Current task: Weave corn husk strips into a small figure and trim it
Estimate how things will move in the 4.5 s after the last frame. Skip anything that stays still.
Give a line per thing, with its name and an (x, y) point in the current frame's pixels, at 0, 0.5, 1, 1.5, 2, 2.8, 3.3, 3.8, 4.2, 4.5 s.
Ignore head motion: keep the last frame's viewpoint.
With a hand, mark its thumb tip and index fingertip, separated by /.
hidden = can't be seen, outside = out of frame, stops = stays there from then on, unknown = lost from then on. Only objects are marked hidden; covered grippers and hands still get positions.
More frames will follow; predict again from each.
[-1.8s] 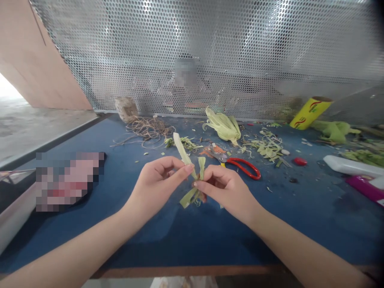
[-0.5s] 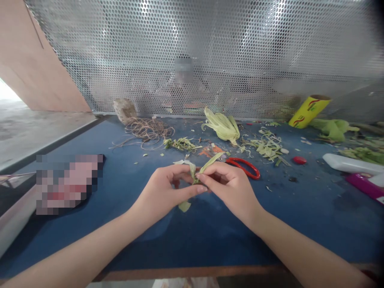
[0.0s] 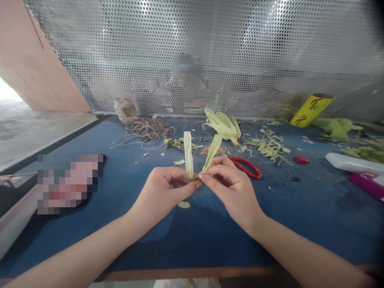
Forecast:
woven green corn husk strips: (196, 177) (201, 172) (203, 180) (197, 182) (193, 179) (195, 173) (197, 168) (200, 174) (202, 174) (199, 178)
left hand: (201, 184)/(199, 189) (201, 172)/(207, 176) (208, 190)/(204, 162) (198, 173)/(199, 177) (203, 187)/(198, 168) (193, 175)/(193, 179) (197, 170)/(200, 165) (200, 178)/(196, 168) (203, 181)/(204, 175) (204, 179)/(205, 179)
right hand: (201, 176)/(201, 183) (206, 169)/(204, 172) (199, 183)/(204, 183) (195, 190)/(205, 195) (197, 187)/(190, 186) (202, 181)/(206, 177) (209, 183)/(196, 158) (206, 181)/(194, 160) (203, 173)/(191, 164) (204, 174)/(190, 164)

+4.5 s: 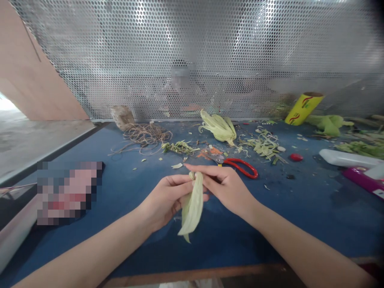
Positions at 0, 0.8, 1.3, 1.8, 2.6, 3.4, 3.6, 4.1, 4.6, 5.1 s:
woven green corn husk strips: (195, 181) (186, 185) (188, 179) (194, 176) (190, 183) (197, 200) (197, 198) (198, 202) (199, 196) (200, 195)
left hand: (200, 182)/(201, 182) (194, 176)/(187, 190) (192, 175)/(190, 176) (197, 183)/(196, 175) (197, 189)/(194, 185) (200, 200)/(199, 197) (199, 199)/(200, 197) (202, 206)/(201, 202) (204, 202)/(203, 200) (204, 196)/(201, 202)
right hand: (199, 177)/(185, 168) (192, 202)/(182, 198) (197, 188)/(189, 190) (199, 174)/(199, 179) (204, 191)/(199, 194) (200, 210)/(188, 166) (213, 202)/(187, 196) (200, 216)/(195, 193) (201, 187)/(208, 191) (209, 178)/(206, 177)

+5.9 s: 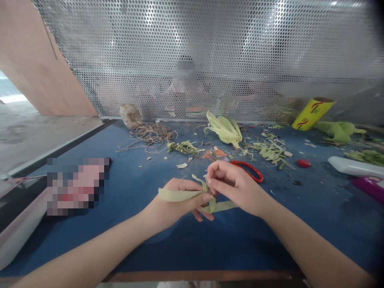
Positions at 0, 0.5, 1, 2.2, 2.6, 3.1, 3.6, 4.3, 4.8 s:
woven green corn husk strips: (208, 198) (211, 202) (205, 203) (201, 198) (205, 203) (206, 199) (206, 188) (209, 177) (220, 166)
left hand: (214, 198)/(214, 204) (216, 205)/(214, 217) (213, 197)/(214, 210) (207, 186)/(208, 201) (208, 211)/(215, 212) (213, 220)/(209, 212) (210, 206)/(208, 197) (209, 193)/(190, 170) (208, 196)/(190, 170)
right hand: (207, 181)/(208, 182) (205, 177)/(201, 174) (210, 200)/(192, 197) (209, 196)/(202, 194) (212, 205)/(204, 203) (210, 203)/(199, 205) (200, 204)/(199, 193) (202, 199)/(198, 187) (213, 181)/(210, 168)

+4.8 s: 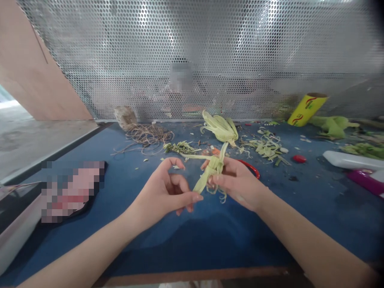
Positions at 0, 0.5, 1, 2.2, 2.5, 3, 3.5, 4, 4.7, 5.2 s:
woven green corn husk strips: (214, 166) (218, 172) (199, 184) (204, 183) (199, 183) (199, 190) (201, 188) (196, 188) (191, 180) (188, 181)
left hand: (203, 196)/(184, 171) (200, 182)/(195, 180) (187, 170)/(185, 177) (206, 187)/(201, 184) (203, 187)/(200, 175) (198, 198)/(181, 157) (198, 184)/(200, 173) (184, 167)/(188, 174) (201, 187)/(201, 179) (197, 187)/(196, 185)
right hand: (207, 181)/(205, 169) (204, 181)/(206, 177) (194, 191)/(189, 200) (208, 167)/(208, 172) (197, 191)/(191, 173) (195, 202)/(195, 192) (196, 197)/(195, 194) (193, 191)/(194, 203) (201, 189)/(190, 175) (206, 181)/(201, 187)

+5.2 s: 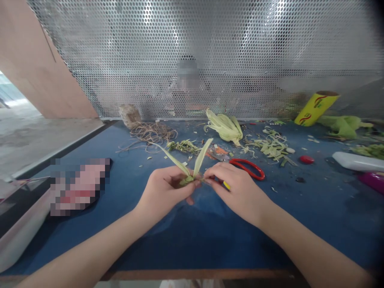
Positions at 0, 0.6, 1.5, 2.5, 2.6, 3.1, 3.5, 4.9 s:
woven green corn husk strips: (191, 179) (189, 176) (210, 183) (214, 166) (213, 171) (206, 177) (204, 176) (211, 181)
left hand: (200, 185)/(199, 183) (199, 178)/(193, 183) (205, 194)/(190, 157) (197, 179)/(200, 172) (210, 202)/(206, 181) (206, 184)/(200, 164) (200, 181)/(202, 178) (202, 194)/(203, 187)
right hand: (210, 180)/(204, 185) (223, 173)/(222, 179) (205, 188)/(208, 186) (214, 166)/(212, 168) (210, 172)/(207, 167) (207, 174)/(202, 171) (205, 177)/(198, 184) (205, 182)/(206, 183)

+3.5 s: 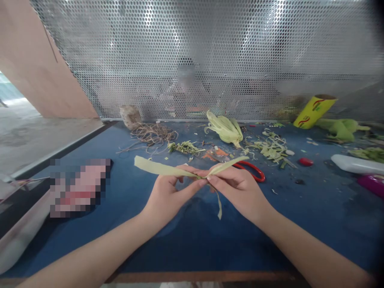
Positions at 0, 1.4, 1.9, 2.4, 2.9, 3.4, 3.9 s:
woven green corn husk strips: (206, 178) (212, 182) (204, 187) (203, 185) (198, 174) (201, 183) (200, 179)
left hand: (202, 182)/(204, 179) (204, 195)/(205, 189) (209, 199)/(206, 170) (207, 193)/(206, 173) (198, 180)/(201, 178) (204, 186)/(206, 182) (204, 179)/(207, 181)
right hand: (208, 178)/(200, 185) (207, 183)/(208, 184) (205, 189)/(205, 186) (206, 189)/(198, 172) (211, 183)/(211, 168) (204, 191)/(212, 198) (209, 189)/(217, 196)

